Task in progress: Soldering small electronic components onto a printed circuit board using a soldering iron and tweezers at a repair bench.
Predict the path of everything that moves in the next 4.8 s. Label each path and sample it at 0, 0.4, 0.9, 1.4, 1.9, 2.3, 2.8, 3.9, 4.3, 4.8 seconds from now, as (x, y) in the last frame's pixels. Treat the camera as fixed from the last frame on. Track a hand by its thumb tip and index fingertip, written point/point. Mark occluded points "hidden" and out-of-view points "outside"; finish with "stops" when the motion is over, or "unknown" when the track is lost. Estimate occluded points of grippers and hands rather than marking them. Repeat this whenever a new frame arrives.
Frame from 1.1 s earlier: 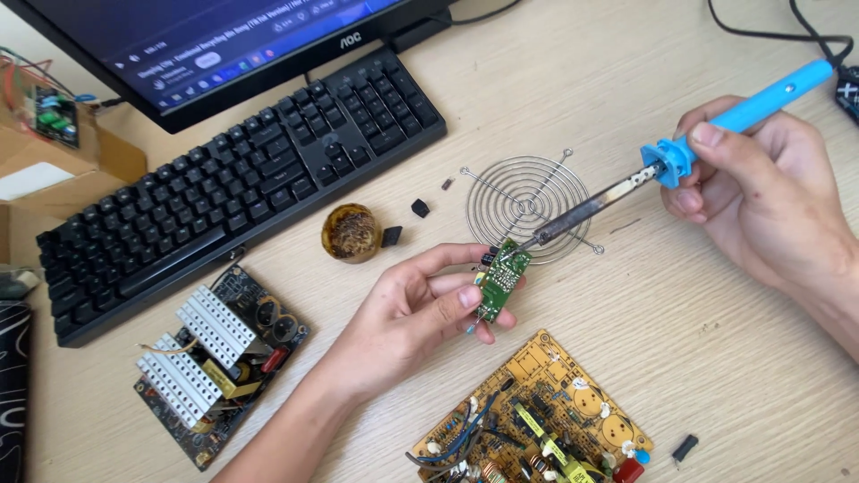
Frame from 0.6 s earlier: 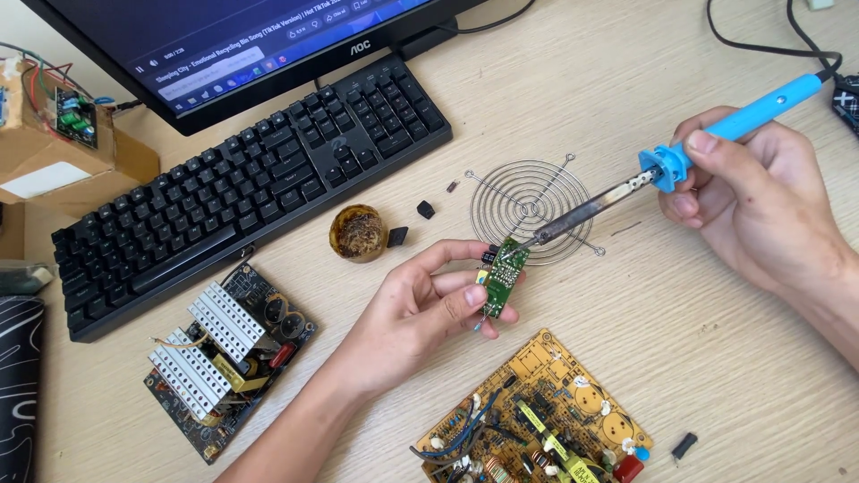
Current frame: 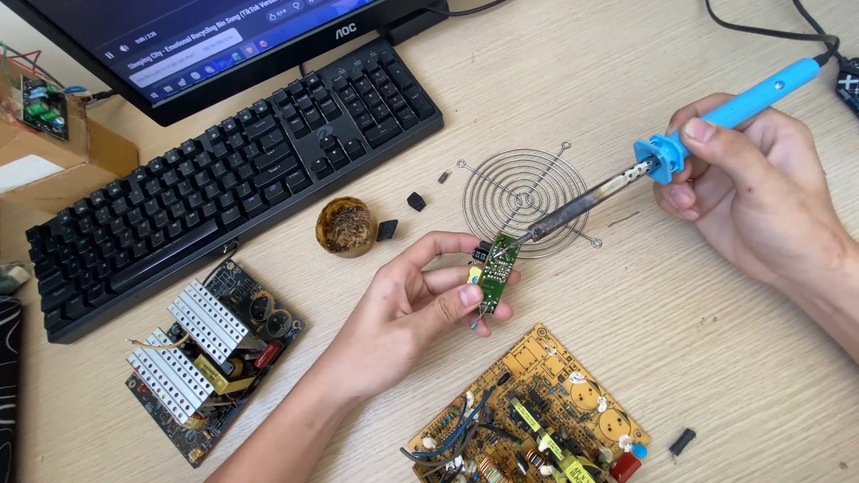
small green circuit board: (495, 272) (496, 275) (497, 277) (494, 273) (495, 276) (495, 275) (475, 255) (465, 252) stops
blue-handled soldering iron: (662, 157) (658, 159) (657, 161) (658, 158) (659, 159) (660, 159) (641, 161) stops
left hand: (477, 293)/(484, 253) (478, 295)/(482, 258) (480, 296)/(489, 256) (475, 286)/(496, 260) (478, 290)/(493, 267) (480, 289)/(485, 263) (461, 275)/(464, 249) (450, 261)/(456, 250) (450, 263)/(451, 252) (446, 258)/(461, 238)
right hand: (685, 127)/(681, 152) (680, 128)/(675, 157) (678, 131)/(678, 163) (679, 128)/(678, 154) (681, 131)/(677, 151) (683, 131)/(676, 148) (667, 140)/(659, 147) (658, 156)/(652, 150) (658, 154)/(649, 151) (664, 148)/(657, 142)

